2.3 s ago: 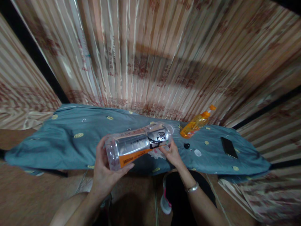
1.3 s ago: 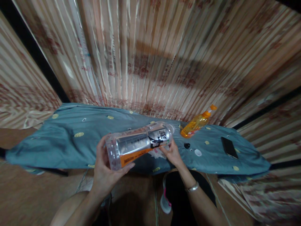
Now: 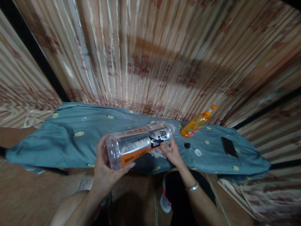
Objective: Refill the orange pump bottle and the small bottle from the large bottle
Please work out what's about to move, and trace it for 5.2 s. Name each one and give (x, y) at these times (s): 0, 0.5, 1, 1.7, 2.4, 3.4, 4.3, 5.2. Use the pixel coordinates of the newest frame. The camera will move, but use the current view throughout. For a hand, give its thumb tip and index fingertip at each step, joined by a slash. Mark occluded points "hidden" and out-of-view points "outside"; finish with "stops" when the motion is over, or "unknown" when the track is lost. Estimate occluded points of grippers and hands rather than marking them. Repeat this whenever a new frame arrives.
large clear bottle with silver and orange label: (140, 144) (140, 143) (139, 143) (139, 143) (139, 143) (139, 144) (137, 146) (135, 148)

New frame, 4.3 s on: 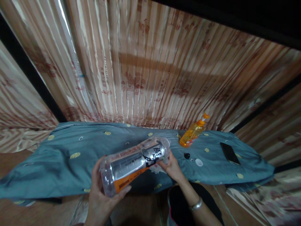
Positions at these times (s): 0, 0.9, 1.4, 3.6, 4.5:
large clear bottle with silver and orange label: (135, 163) (134, 166) (132, 167) (131, 170) (132, 169)
left hand: (129, 179)/(104, 157) (128, 180)/(103, 157) (126, 179)/(102, 158) (120, 184)/(99, 160) (120, 181)/(100, 159)

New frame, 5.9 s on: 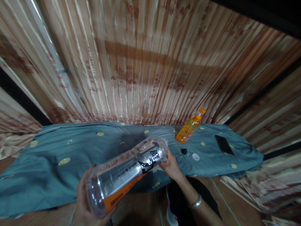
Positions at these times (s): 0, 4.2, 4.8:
large clear bottle with silver and orange label: (127, 173) (128, 170) (132, 164)
left hand: (116, 190)/(91, 168) (117, 187)/(92, 167) (121, 187)/(96, 164)

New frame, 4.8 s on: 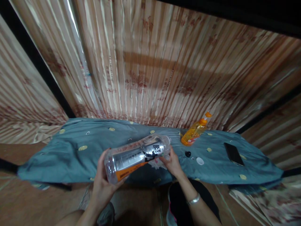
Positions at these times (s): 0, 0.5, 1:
left hand: (127, 172)/(109, 150) (126, 167)/(108, 146) (125, 163)/(110, 143)

